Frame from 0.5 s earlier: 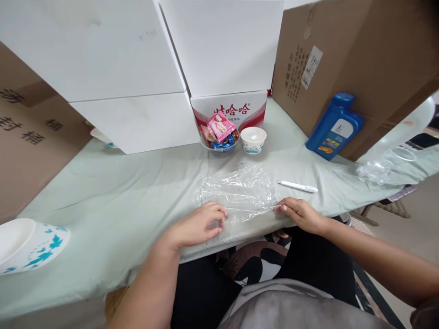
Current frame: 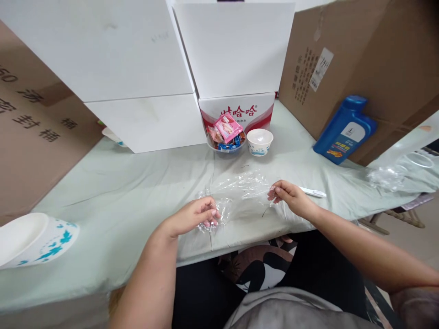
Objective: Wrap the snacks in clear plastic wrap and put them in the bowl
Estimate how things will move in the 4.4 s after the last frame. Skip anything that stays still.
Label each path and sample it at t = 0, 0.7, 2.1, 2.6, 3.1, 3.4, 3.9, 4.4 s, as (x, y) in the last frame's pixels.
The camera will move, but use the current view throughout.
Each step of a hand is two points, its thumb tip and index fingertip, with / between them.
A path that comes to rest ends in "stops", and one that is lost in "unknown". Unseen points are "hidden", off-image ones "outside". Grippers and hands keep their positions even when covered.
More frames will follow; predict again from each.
clear plastic wrap sheet: (239, 196) (245, 205) (236, 202) (260, 199) (236, 205) stops
left hand: (221, 211)/(214, 213) (227, 217)/(221, 216) (197, 191)/(198, 192) (246, 218)/(251, 202) (203, 189)/(200, 191) (226, 197)/(218, 197) (200, 189)/(193, 185) (213, 195)/(211, 190)
right hand: (274, 188)/(271, 192) (279, 187)/(276, 192) (268, 183)/(270, 185) (277, 172)/(277, 171) (255, 206)/(249, 190) stops

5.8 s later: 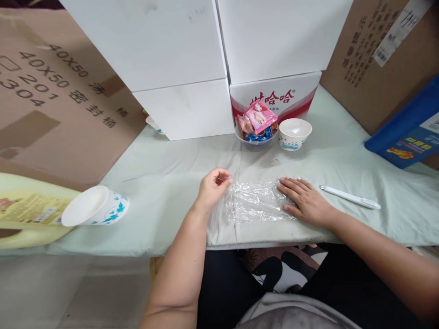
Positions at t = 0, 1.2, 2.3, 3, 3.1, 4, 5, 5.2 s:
clear plastic wrap sheet: (262, 200) (278, 198) (275, 197) (296, 203) (297, 204) (297, 204) (285, 208) (282, 210)
left hand: (233, 182)/(229, 176) (244, 215)/(247, 220) (254, 197)/(255, 191) (278, 229)/(296, 205) (275, 226)/(289, 195) (275, 213)/(285, 213) (276, 216)/(284, 215) (275, 216)/(283, 216)
right hand: (282, 206)/(276, 187) (322, 219)/(312, 215) (306, 228)/(301, 205) (308, 210)/(301, 210) (297, 189)/(294, 189) (292, 240)/(283, 218) (288, 206)/(285, 194) (288, 222)/(278, 207)

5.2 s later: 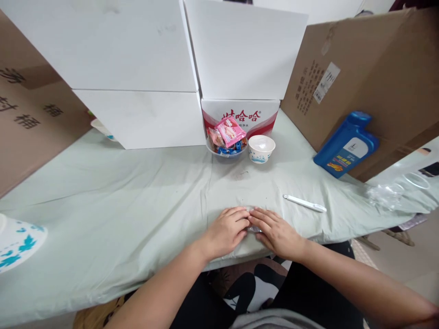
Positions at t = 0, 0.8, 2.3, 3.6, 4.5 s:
small white paper bowl: (261, 149) (258, 148) (302, 134) hidden hidden
clear bowl of pink and red snacks: (227, 140) (227, 140) (274, 139) (285, 136) (294, 123)
left hand: (245, 229)/(253, 227) (239, 231)/(246, 223) (234, 234)/(245, 221) (234, 236)/(245, 221) (248, 233)/(246, 225)
right hand: (257, 233)/(247, 219) (252, 158)/(253, 150) (295, 142)/(298, 137) (291, 149)/(292, 149) (255, 157)/(253, 153)

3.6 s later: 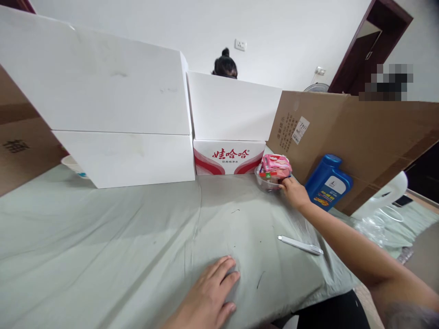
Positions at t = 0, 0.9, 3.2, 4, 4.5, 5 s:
clear bowl of pink and red snacks: (274, 173) (280, 160) stops
small white paper bowl: (75, 167) (75, 167) (79, 222) (190, 221) (231, 191) (238, 187)
translucent pink bowl: hidden (41, 147) (2, 199) (96, 236) (118, 247) (132, 245)
bunch of assorted wrapped snacks: hidden (39, 139) outside (90, 229) (88, 242) (136, 245)
blue snack packet: hidden hidden outside (91, 209) (115, 211) (121, 220)
blue snack packet: hidden hidden (49, 186) (144, 208) (169, 212) (165, 212)
left hand: (226, 303)/(239, 277) (243, 295)/(240, 283) (65, 203)/(58, 197) (174, 228)/(165, 222) (169, 221)/(164, 208) (134, 234)/(117, 215)
right hand: (281, 185)/(282, 185) (247, 195)/(245, 190) (133, 267)/(127, 256) (192, 238)/(197, 227) (242, 197)/(242, 187) (168, 210)/(166, 205)

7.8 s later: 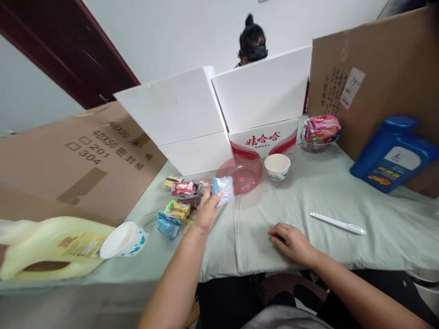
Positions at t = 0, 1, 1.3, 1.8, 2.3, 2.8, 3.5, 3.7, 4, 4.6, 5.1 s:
blue snack packet: (222, 189) (263, 207) (265, 208) (261, 206) (260, 204) (260, 207) (264, 211) (269, 212) (247, 178) (236, 181) (236, 181)
clear plastic wrap sheet: (224, 190) (265, 207) (275, 206) (267, 202) (264, 202) (266, 204) (268, 212) (268, 216) (261, 220) (266, 220) (266, 227)
left hand: (222, 193)/(222, 184) (253, 212)/(259, 202) (261, 213)/(259, 202) (251, 204)/(250, 205) (236, 207)/(233, 203) (246, 203)/(249, 202) (256, 210)/(258, 204) (268, 223)/(271, 205) (249, 189)/(247, 172) (266, 255)/(263, 240) (251, 227)/(247, 229)
right hand: (274, 239)/(270, 239) (283, 209)/(274, 207) (301, 204)/(297, 201) (281, 194)/(278, 195) (285, 191)/(282, 190) (282, 197)/(277, 196) (275, 224)/(272, 223) (280, 206)/(274, 198) (280, 208)/(276, 201) (285, 233)/(276, 217) (287, 231)/(283, 228)

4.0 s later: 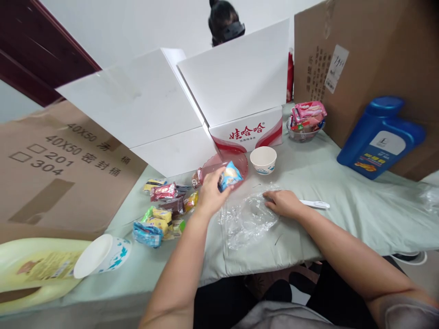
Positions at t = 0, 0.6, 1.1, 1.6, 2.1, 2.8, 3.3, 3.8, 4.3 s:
blue snack packet: (230, 175) (221, 179) stops
clear plastic wrap sheet: (248, 218) (252, 219) (251, 226) (249, 226) (253, 229) (254, 223) (254, 224) (253, 225) (250, 224)
left hand: (231, 188)/(228, 170) (252, 256)/(249, 240) (235, 228)/(232, 230) (235, 232)/(235, 230) (233, 236)/(236, 226) (227, 222)/(229, 218) (229, 221)/(228, 212) (223, 215)/(220, 222) (218, 214)/(215, 215)
right hand: (268, 203)/(263, 197) (271, 231)/(262, 214) (273, 229)/(269, 225) (264, 236)/(254, 224) (267, 221)/(266, 217) (272, 203)/(267, 203) (270, 202)/(269, 205) (273, 202)/(272, 202) (271, 199)/(272, 200)

